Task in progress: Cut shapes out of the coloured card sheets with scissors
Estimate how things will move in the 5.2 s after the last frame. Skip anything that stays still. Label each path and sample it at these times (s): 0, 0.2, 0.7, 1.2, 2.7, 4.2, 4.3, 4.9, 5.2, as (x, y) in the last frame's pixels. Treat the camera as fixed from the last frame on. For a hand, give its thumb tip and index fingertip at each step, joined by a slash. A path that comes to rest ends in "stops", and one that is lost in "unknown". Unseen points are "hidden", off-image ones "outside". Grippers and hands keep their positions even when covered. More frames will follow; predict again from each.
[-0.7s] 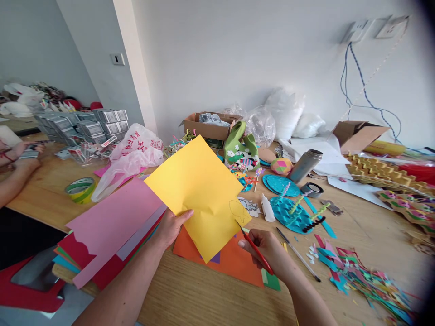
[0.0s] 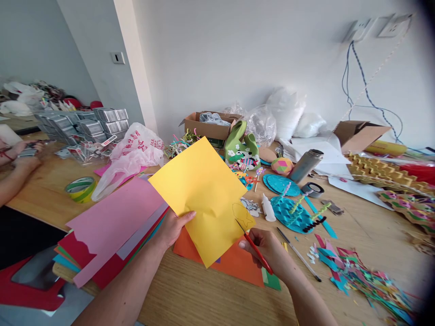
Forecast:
right hand: (234, 243)/(252, 247) (233, 244)/(250, 247) (234, 249)/(246, 249) (234, 249)/(249, 248) (243, 244)/(249, 256) (236, 242)/(250, 251) stops

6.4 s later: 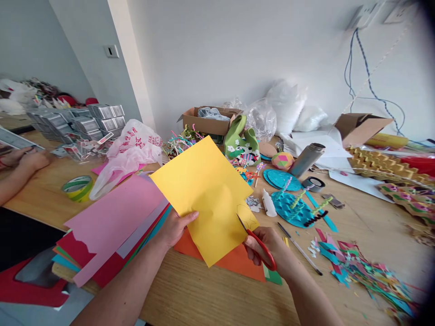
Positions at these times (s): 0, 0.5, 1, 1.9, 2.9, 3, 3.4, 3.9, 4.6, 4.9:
red-handled scissors: (256, 241) (255, 241) (255, 241) hidden (257, 243) (257, 243) (257, 243) (257, 243) (255, 246) (274, 252)
left hand: (199, 212)/(199, 196) (199, 211)/(199, 196) (200, 213)/(200, 198) (201, 215)/(199, 198) (203, 218)/(202, 202) (203, 218)/(202, 202) (203, 217)/(202, 202) (204, 218)/(203, 202) (199, 212)/(199, 198) (191, 207)/(192, 195)

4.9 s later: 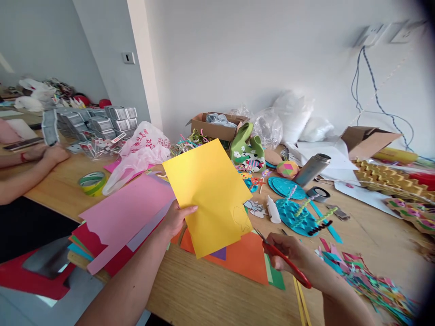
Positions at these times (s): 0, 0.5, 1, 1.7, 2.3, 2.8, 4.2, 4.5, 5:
large yellow card sheet: (207, 197) (214, 207) (217, 210) (219, 213) (219, 213) (219, 213) (215, 210) stops
red-handled scissors: (279, 254) (292, 243) (282, 242) (281, 246) (279, 245) (276, 245) (290, 248) (278, 243) (273, 242)
left hand: (199, 207)/(200, 196) (201, 214)/(203, 201) stops
right hand: (268, 261)/(275, 260) (274, 258)/(290, 251) (263, 256)/(283, 250) (269, 267)/(282, 248) (265, 266)/(283, 243) (263, 266)/(284, 241) (271, 267)/(295, 249) (260, 261)/(278, 243) (256, 255)/(275, 242)

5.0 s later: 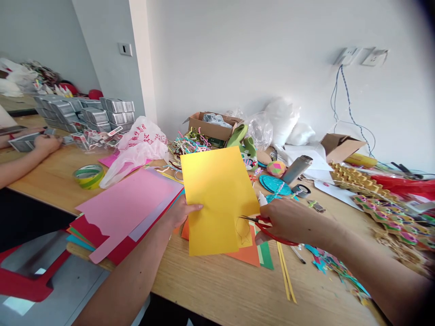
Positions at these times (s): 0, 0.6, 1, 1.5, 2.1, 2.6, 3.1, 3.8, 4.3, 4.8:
large yellow card sheet: (217, 201) (219, 202) (220, 202) (221, 201) (221, 201) (221, 202) (222, 203) (211, 189) (209, 190) (210, 193)
red-handled scissors: (266, 227) (264, 229) (264, 229) (263, 229) (263, 231) (263, 230) (262, 229) (256, 247) (250, 237) (250, 234)
right hand: (252, 239)/(267, 228) (250, 243)/(270, 231) (247, 239)/(276, 232) (248, 240)/(269, 233) (247, 242)/(271, 236) (245, 238)/(271, 233) (249, 237)/(271, 228) (238, 239)/(258, 253) (231, 230)/(243, 243) (232, 225)/(243, 239)

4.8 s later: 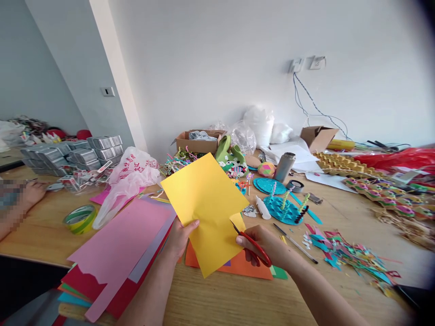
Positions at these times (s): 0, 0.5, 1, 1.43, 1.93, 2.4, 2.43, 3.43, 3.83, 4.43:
large yellow card sheet: (206, 210) (206, 212) (206, 212) (205, 210) (204, 211) (197, 205) (195, 205) (164, 194) (163, 197) (178, 196)
red-handled scissors: (252, 245) (248, 241) (248, 242) (275, 236) (256, 232) (289, 229) (292, 230) (213, 197) (207, 196) (230, 214)
small yellow card piece with drawn outline: hidden hidden (237, 220) (238, 222) (238, 225) (269, 224) (272, 225) (207, 197) (204, 199) hidden
left hand: (201, 220)/(198, 208) (202, 221)/(199, 207) (203, 221)/(200, 209) (200, 220)/(198, 208) (201, 221)/(200, 210) (194, 215)/(191, 206) (192, 215)/(190, 205) (169, 209)/(165, 205) (168, 209)/(164, 202) (180, 208)/(176, 200)
right hand: (232, 240)/(248, 253) (228, 232)/(242, 247) (226, 232)/(241, 244) (255, 237)/(260, 239) (238, 228)/(246, 226) (265, 224)/(276, 220) (268, 223)/(279, 220) (210, 196)/(211, 194) (203, 195)/(204, 192) (218, 209)/(223, 208)

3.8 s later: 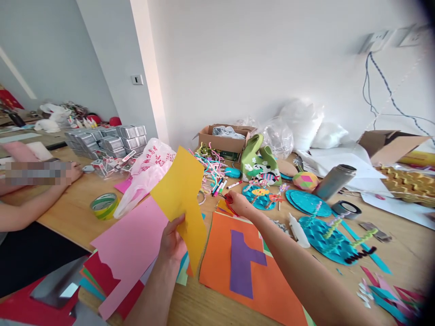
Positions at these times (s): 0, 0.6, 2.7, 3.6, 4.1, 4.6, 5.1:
large yellow card sheet: (182, 203) (199, 205) (113, 258) (127, 249) (148, 248) stops
red-handled scissors: (228, 202) (261, 239) hidden hidden outside outside outside
left hand: (186, 216)/(182, 206) (200, 218)/(196, 206) (131, 263)/(115, 257) (136, 242)/(146, 227) (168, 241)/(181, 231) outside outside
right hand: (224, 201)/(225, 196) (247, 230)/(250, 227) unknown

